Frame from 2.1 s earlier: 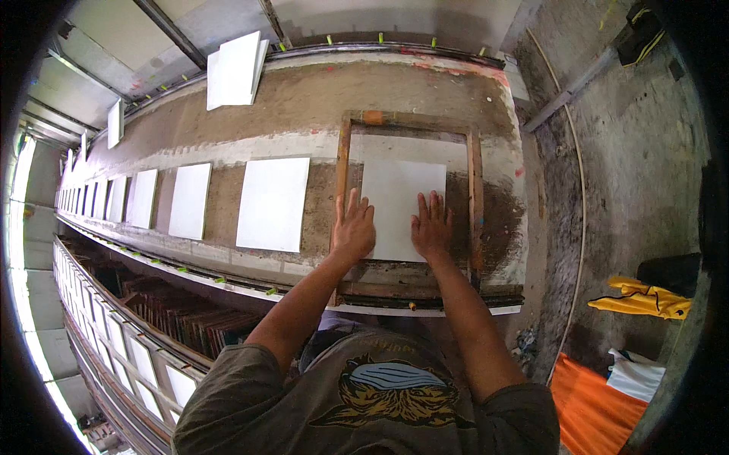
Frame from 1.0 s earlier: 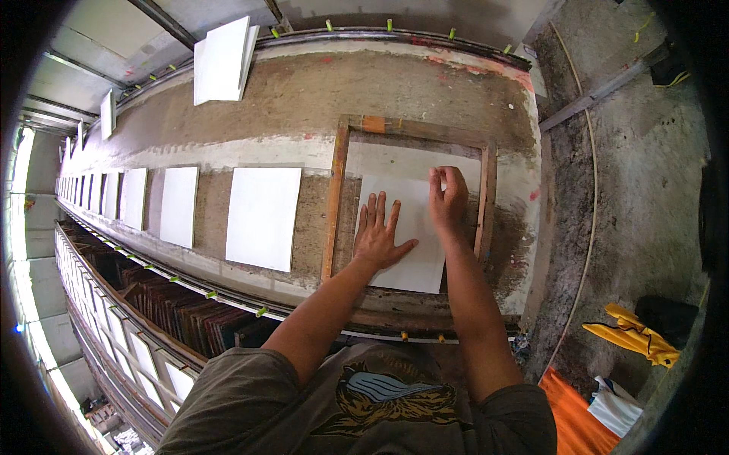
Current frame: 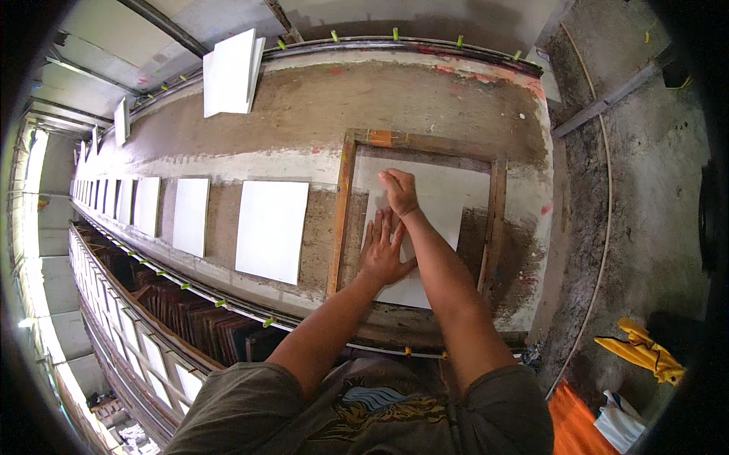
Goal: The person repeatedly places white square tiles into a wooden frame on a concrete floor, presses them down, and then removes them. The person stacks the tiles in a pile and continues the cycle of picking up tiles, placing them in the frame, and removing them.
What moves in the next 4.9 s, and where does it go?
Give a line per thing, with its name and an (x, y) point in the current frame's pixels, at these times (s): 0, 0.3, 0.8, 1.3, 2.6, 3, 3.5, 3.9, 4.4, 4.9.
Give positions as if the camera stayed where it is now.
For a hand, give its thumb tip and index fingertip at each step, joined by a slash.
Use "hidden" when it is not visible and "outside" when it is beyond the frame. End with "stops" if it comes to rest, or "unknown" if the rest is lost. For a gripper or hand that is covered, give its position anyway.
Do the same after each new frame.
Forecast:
wooden frame: (415, 239) (415, 239) (415, 239) (415, 239) (419, 238) (442, 232) (480, 233) (500, 232) (507, 221) (522, 229)
right hand: (385, 173)/(394, 184) (449, 199)/(456, 214) (437, 264)/(442, 278) (442, 255)/(447, 268) (481, 288)/(506, 275) (504, 298)/(532, 286) (542, 279)/(565, 255) (557, 273)/(575, 248) (566, 259)/(582, 233) (580, 243)/(590, 215)

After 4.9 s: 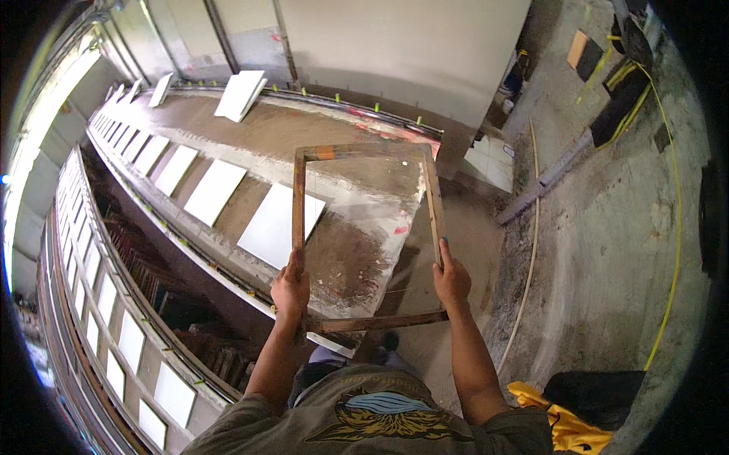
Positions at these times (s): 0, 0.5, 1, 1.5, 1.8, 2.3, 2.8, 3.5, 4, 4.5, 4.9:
wooden frame: (369, 234) (374, 222) (404, 199) (383, 180) (374, 162) (375, 146) (362, 147) (361, 153) (367, 165) (357, 170) (358, 171)
left hand: (305, 273)/(294, 249) (315, 271)/(300, 247) (359, 259)/(340, 237) (355, 244)/(334, 229) (354, 226)/(333, 214) (383, 204)/(360, 202) (388, 201)/(367, 205) (412, 181)/(405, 196) (419, 180)/(418, 197) (409, 173)/(413, 189) (407, 175)/(412, 187)
right hand: (436, 267)/(445, 238) (443, 246)/(449, 218) (466, 210)/(464, 184) (444, 177)/(437, 152) (432, 153)/(422, 130) (414, 123)/(399, 108) (387, 116)/(369, 105) (353, 116)/(334, 114) (344, 126)/(326, 127) (324, 139)/(310, 142) (322, 140)/(308, 145)

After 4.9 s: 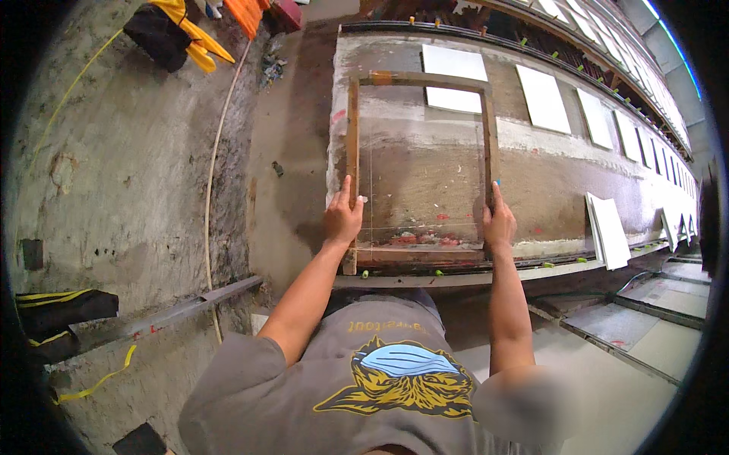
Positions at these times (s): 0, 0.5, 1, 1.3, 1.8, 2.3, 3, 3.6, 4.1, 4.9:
white tile: (611, 232) (611, 232) (611, 232) (611, 232) (611, 232) (611, 232) (611, 232) (615, 228) (544, 177) (418, 176)
left hand: (361, 197)/(348, 173) (367, 202)/(354, 178) (360, 204)/(347, 181) (363, 204)/(350, 182) (363, 204)/(352, 181) (368, 205)/(355, 183) (537, 224)/(536, 209) (560, 226)/(556, 219) (482, 142)/(487, 145) (384, 192)/(370, 175)
right hand: (488, 209)/(498, 180) (491, 212)/(501, 185) (484, 212)/(494, 186) (483, 211)/(493, 185) (484, 212)/(494, 186) (484, 212)/(493, 189) (589, 228)/(585, 227) (596, 232)/(589, 229) (554, 203)/(544, 200) (446, 164)/(457, 149)

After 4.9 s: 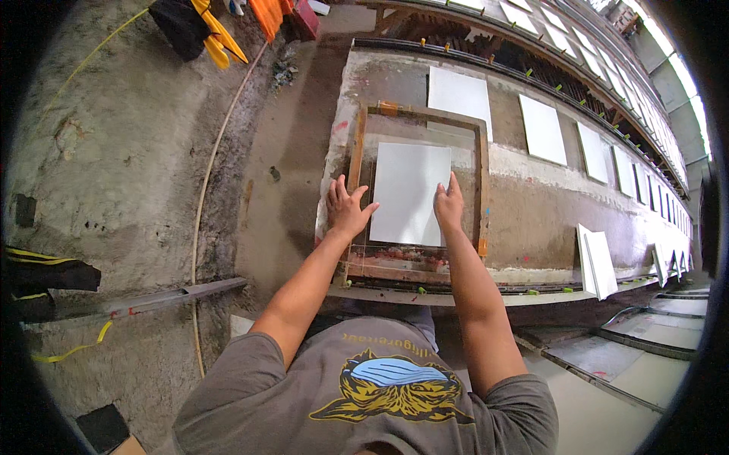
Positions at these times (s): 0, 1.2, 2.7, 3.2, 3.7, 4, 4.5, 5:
right hand: (439, 185)/(451, 172) (430, 193)/(446, 183) (476, 246)/(489, 236) (466, 261)/(471, 256) (464, 258)/(470, 247) (438, 238)/(444, 238) stops

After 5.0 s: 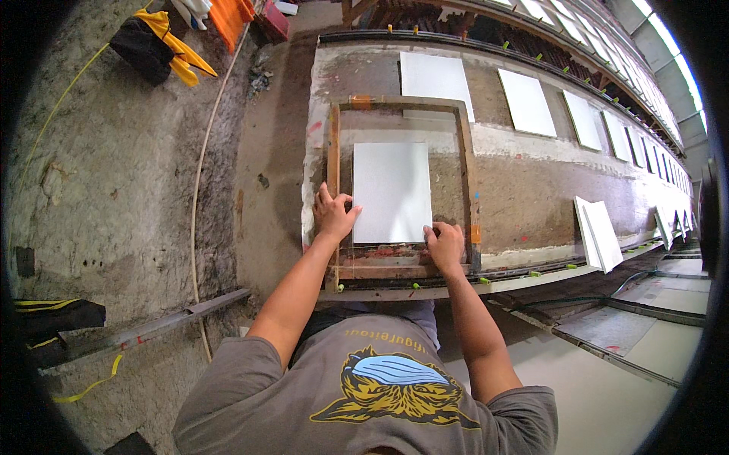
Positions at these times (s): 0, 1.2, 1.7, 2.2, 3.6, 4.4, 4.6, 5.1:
left hand: (359, 209)/(348, 199) (395, 204)/(386, 177) (396, 200)/(388, 172) (401, 202)/(390, 174) (402, 205)/(390, 175) (358, 202)/(338, 178) (347, 211)/(320, 196) (338, 204)/(318, 196)
right hand: (428, 228)/(434, 226) (399, 161)/(418, 141) (404, 206)/(423, 183) (411, 171)/(423, 152) (406, 195)/(413, 207) (469, 215)/(484, 207) (463, 228)/(479, 215) (467, 225)/(482, 211)

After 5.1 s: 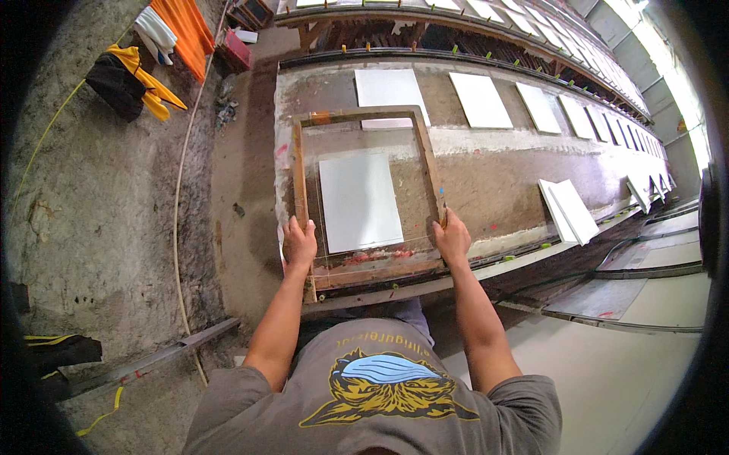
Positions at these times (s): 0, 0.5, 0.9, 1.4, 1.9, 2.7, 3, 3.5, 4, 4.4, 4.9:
wooden frame: (369, 196) (405, 165) (458, 164) (468, 176) (468, 182) (469, 181) (470, 183) (478, 179) stops
stack of white tiles: (567, 212) (567, 212) (567, 212) (567, 212) (567, 212) (567, 212) (567, 212) (567, 212) (554, 212) (552, 179) (544, 102)
left hand: (311, 220)/(292, 216) (339, 193)/(318, 186) (405, 190)/(384, 184) (421, 206)/(398, 202) (423, 211)/(401, 207) (424, 211)/(404, 206) (426, 212)/(408, 207) (482, 206)/(471, 192) (550, 216)/(541, 222) (545, 187)/(537, 190) (527, 174)/(524, 179)
right hand: (436, 223)/(448, 207) (474, 199)/(485, 183) (513, 198)/(521, 185) (516, 207)/(524, 194) (516, 210)/(524, 197) (517, 211)/(525, 197) (519, 211)/(526, 198) (547, 199)/(554, 195) (560, 214)/(565, 218) (566, 199)/(561, 194) (553, 119)/(554, 118)

